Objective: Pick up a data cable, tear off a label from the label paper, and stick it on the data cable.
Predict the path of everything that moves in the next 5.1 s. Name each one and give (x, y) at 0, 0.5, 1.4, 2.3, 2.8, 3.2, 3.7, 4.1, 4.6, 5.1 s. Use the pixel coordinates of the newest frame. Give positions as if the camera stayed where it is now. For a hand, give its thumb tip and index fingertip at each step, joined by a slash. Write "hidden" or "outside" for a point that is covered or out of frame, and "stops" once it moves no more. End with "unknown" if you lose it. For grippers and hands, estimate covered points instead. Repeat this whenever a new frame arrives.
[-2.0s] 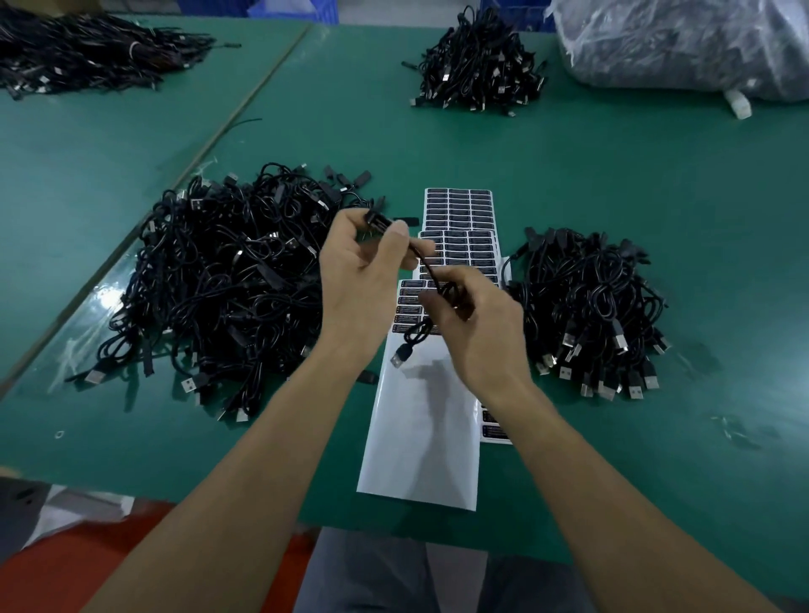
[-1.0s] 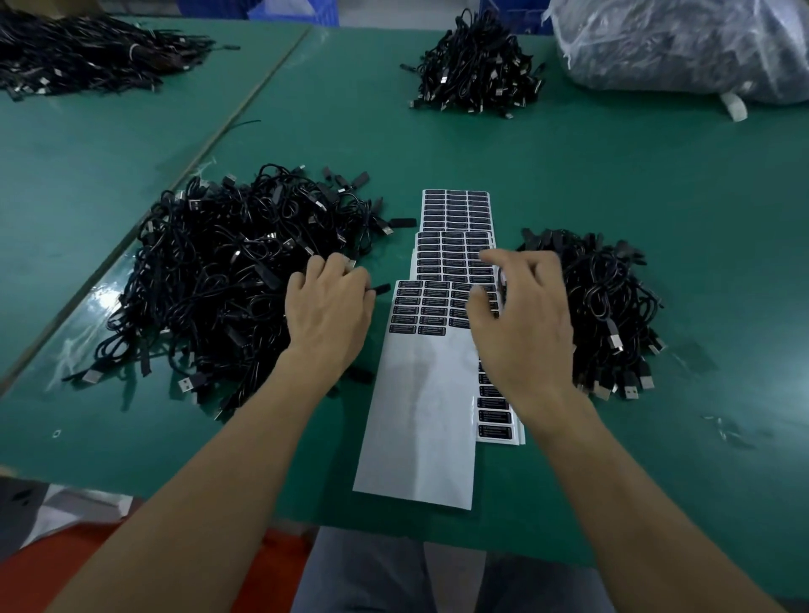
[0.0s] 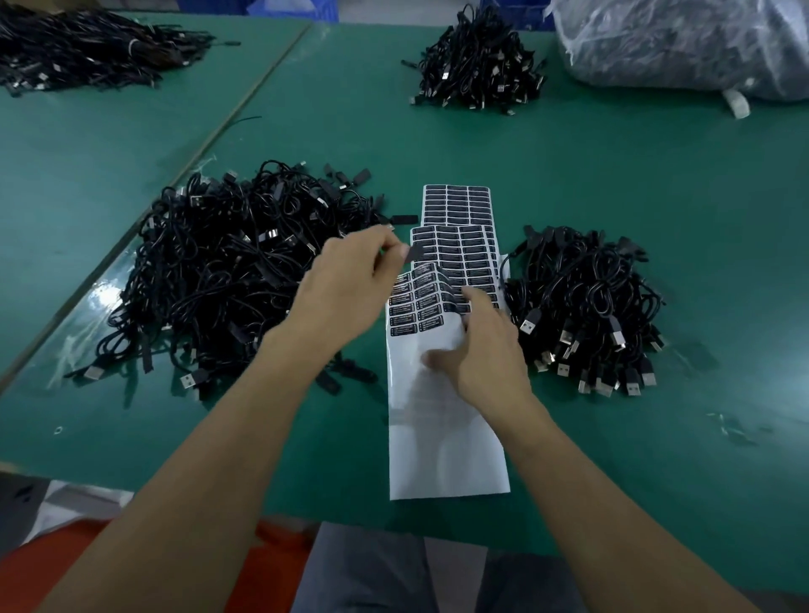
black USB data cable: (367, 297) (366, 346) (368, 364) (370, 365) (362, 389) (362, 395) (362, 400) (363, 402) (362, 402) (388, 354)
small black label: hidden hidden (450, 301) (448, 301) (415, 303) (422, 305) (421, 308) (419, 306) (446, 290) (449, 293)
left hand: (400, 241)/(398, 261) (406, 293)/(414, 281) (438, 320)/(437, 323) (437, 315)/(431, 325) (399, 295)/(407, 305) (415, 295)/(425, 305) (413, 301)/(419, 309) (409, 303)/(416, 308) (397, 299)/(423, 291) (431, 308)/(438, 294)
right hand: (419, 351)/(459, 290) (444, 313)/(445, 319) (444, 322)/(452, 305) (441, 319)/(456, 305) (457, 328)/(475, 288) (416, 331)/(431, 301) (416, 312)/(426, 309) (420, 303)/(425, 304) (447, 293)/(447, 301) (451, 299)/(453, 307)

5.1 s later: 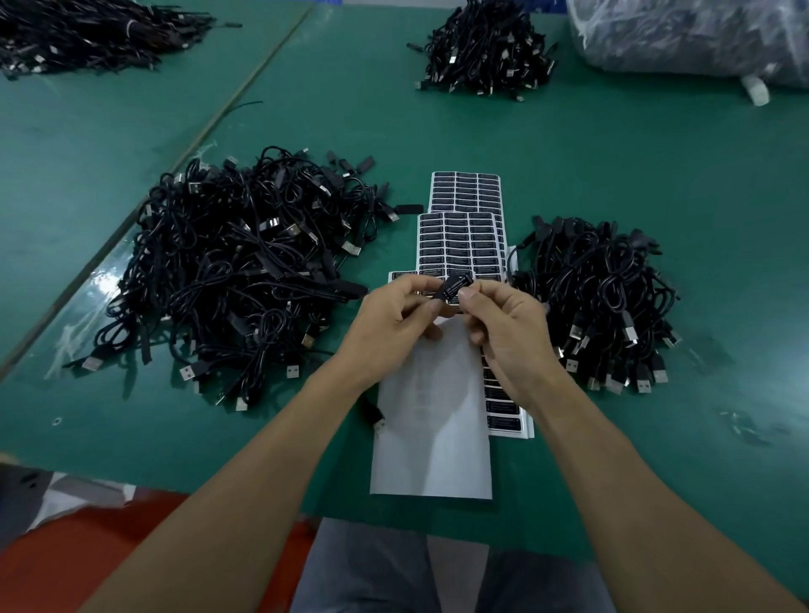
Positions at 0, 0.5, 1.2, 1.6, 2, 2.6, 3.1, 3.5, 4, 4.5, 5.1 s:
left hand: (436, 301)/(444, 287) (431, 312)/(446, 291) (435, 314)/(452, 298) (436, 314)/(452, 296) (434, 314)/(449, 297) (436, 315)/(450, 298) (437, 316)/(446, 300) (439, 310)/(448, 306) (433, 311)/(447, 310) (430, 311)/(447, 308) (455, 297)/(448, 302)
right hand: (457, 292)/(459, 301) (453, 297)/(450, 307) (452, 298)/(448, 310) (452, 298)/(449, 308) (452, 298)/(448, 309) (453, 299)/(449, 308) (454, 298)/(448, 307) (452, 298)/(446, 308) (447, 300)/(445, 309) (439, 295)/(462, 283) (461, 275)/(448, 301)

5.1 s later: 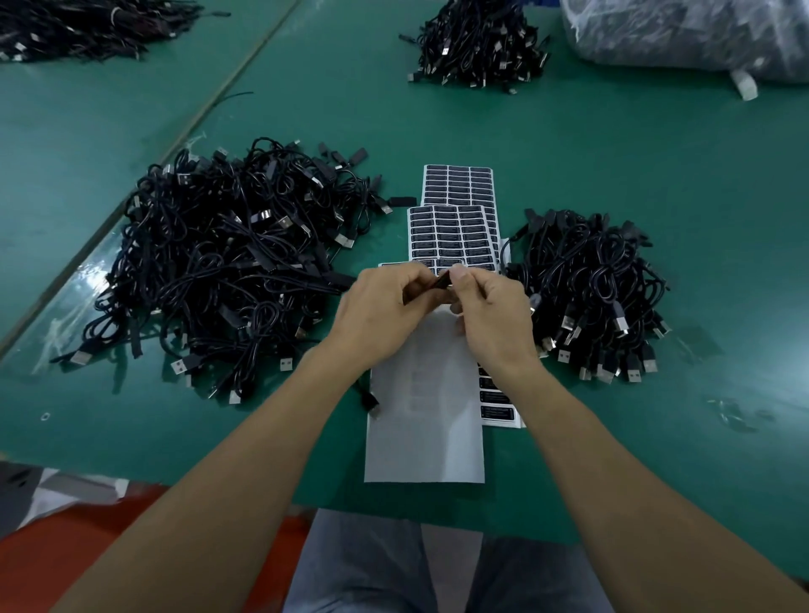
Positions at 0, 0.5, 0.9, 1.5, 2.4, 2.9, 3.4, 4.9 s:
black USB data cable: (392, 331) (394, 311) (441, 275) (595, 239) hidden hidden hidden hidden
black USB data cable: (331, 283) (330, 286) (329, 289) (327, 292) (356, 277) (356, 312) stops
white label sheet, partly used: (425, 370) (425, 370) (425, 370) (425, 370) (425, 370) (443, 362) (440, 360) (425, 367)
small black label: (444, 278) (397, 217) (387, 230) hidden hidden hidden hidden hidden
left hand: (448, 288)/(441, 294) (410, 223)/(406, 223) (363, 198)/(374, 224) (335, 287)/(345, 271) (403, 245)/(404, 239) (392, 275)/(380, 289) (401, 286)/(396, 299) (418, 314)/(383, 305)
right hand: (455, 266)/(441, 292) (407, 294)/(405, 288) (430, 262)/(427, 273) (587, 226)/(615, 200) (430, 310)/(438, 281) (415, 326)/(452, 269) (431, 301)/(449, 303) (428, 306)/(441, 294)

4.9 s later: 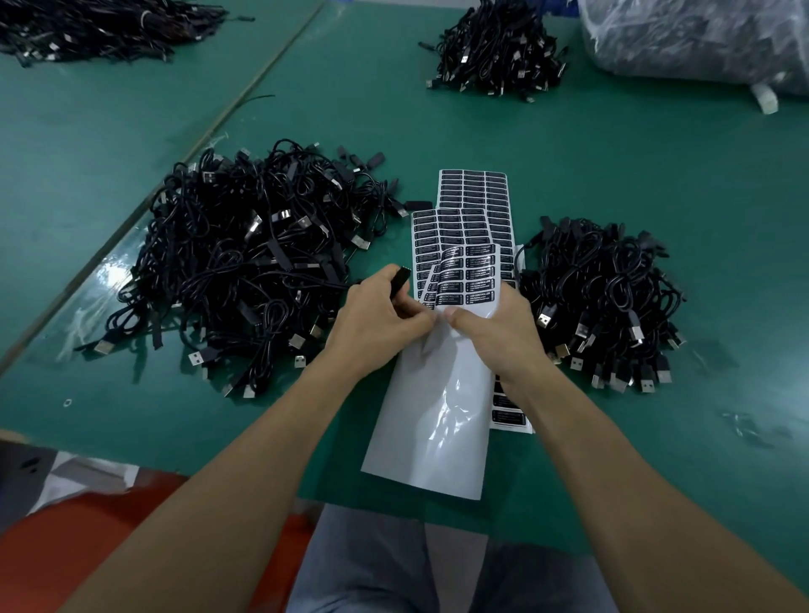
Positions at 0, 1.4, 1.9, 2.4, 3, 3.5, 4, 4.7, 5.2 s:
black USB data cable: (373, 316) (359, 300) (360, 301) (363, 301) (393, 304) (409, 354) stops
white label sheet, partly used: (439, 369) (443, 372) (454, 384) (471, 387) stops
small black label: (431, 307) (416, 305) (422, 309) (419, 300) (461, 287) (473, 287) (455, 293) (451, 298) (448, 298)
left hand: (431, 316)/(398, 307) (403, 304)/(376, 293) (401, 305)/(371, 291) (410, 304)/(376, 291) (425, 271)/(433, 287) (444, 309)/(446, 290) (446, 321)/(450, 296) (448, 327)/(453, 300) (447, 326)/(446, 298)
right hand: (442, 309)/(455, 298) (452, 315)/(462, 298) (467, 323)/(492, 261) (420, 298)/(428, 292) (461, 292)/(457, 298) (474, 295)/(470, 296) (461, 295)/(455, 300) (457, 302)/(450, 306) (455, 301)/(450, 307)

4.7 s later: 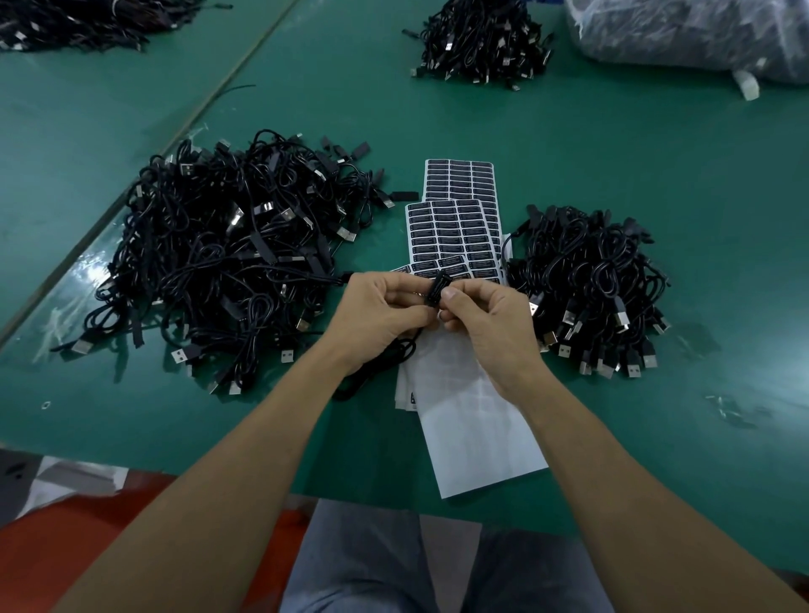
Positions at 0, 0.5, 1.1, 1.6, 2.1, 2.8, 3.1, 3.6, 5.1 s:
black USB data cable: (398, 349) (398, 348) (401, 347) (402, 349) (401, 348) (407, 350) (407, 325) (433, 336) (587, 235)
small black label: (439, 288) (436, 288) (439, 286) (438, 286) (435, 281) (447, 284) (413, 241) (407, 248) (594, 198)
left hand: (437, 317)/(441, 290) (435, 317)/(434, 289) (432, 304)/(435, 291) (430, 303)/(434, 294) (427, 301)/(436, 295) (454, 300)/(442, 312) (421, 252)/(415, 248) (394, 219)/(414, 255) (366, 288)/(351, 293)
right hand: (445, 292)/(438, 297) (443, 292)/(438, 297) (444, 293)/(437, 297) (440, 293)/(437, 297) (433, 287)/(454, 285) (459, 267)/(444, 306) (424, 275)/(412, 297) (416, 282)/(420, 289) (426, 320)/(461, 297)

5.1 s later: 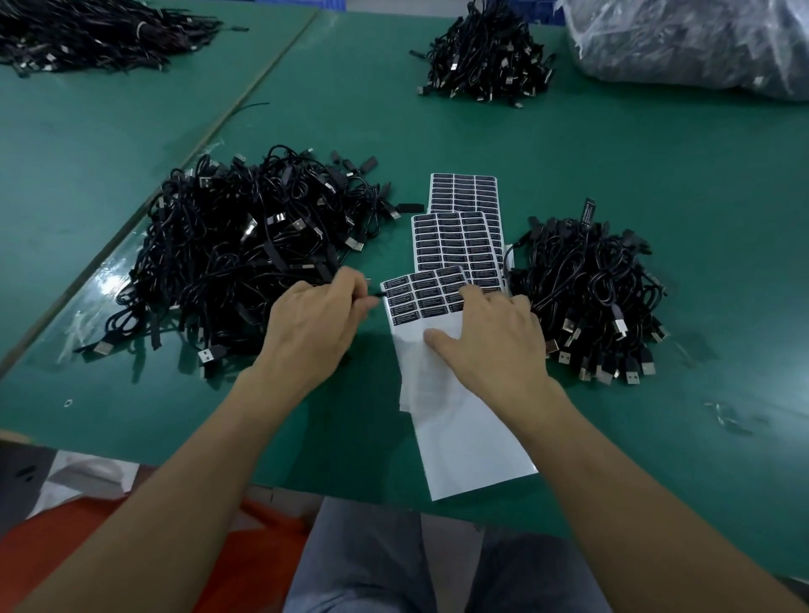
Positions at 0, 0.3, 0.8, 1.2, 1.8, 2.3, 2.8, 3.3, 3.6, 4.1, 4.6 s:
black USB data cable: (341, 303) (345, 266) (384, 315) (367, 321) (365, 324) (364, 324) (375, 318) (377, 320) (376, 318) (396, 311) (405, 314)
white label sheet, partly used: (455, 379) (450, 383) (449, 387) (448, 385) (443, 393) (439, 396) (431, 396) stops
small black label: hidden hidden hidden hidden hidden (450, 311) (431, 303) (437, 298) (444, 290) (455, 279) (454, 285)
left hand: (372, 295)/(358, 299) (383, 230)/(372, 234) (425, 295)/(431, 292) (414, 307)/(437, 303) (448, 314)/(442, 304) (439, 311)/(443, 314) (423, 287)/(432, 297) (430, 293)/(434, 300) (417, 292)/(433, 292) (430, 296)/(438, 267) (437, 313)/(443, 283)
right hand: (430, 326)/(464, 304) (421, 336)/(457, 291) (445, 317)/(462, 327) (460, 307)/(458, 315) (459, 311)/(463, 300) (454, 312)/(468, 312) (449, 336)/(448, 295) (441, 300)/(447, 301) (446, 295)/(440, 309) (454, 290)/(447, 291) (452, 295)/(447, 299)

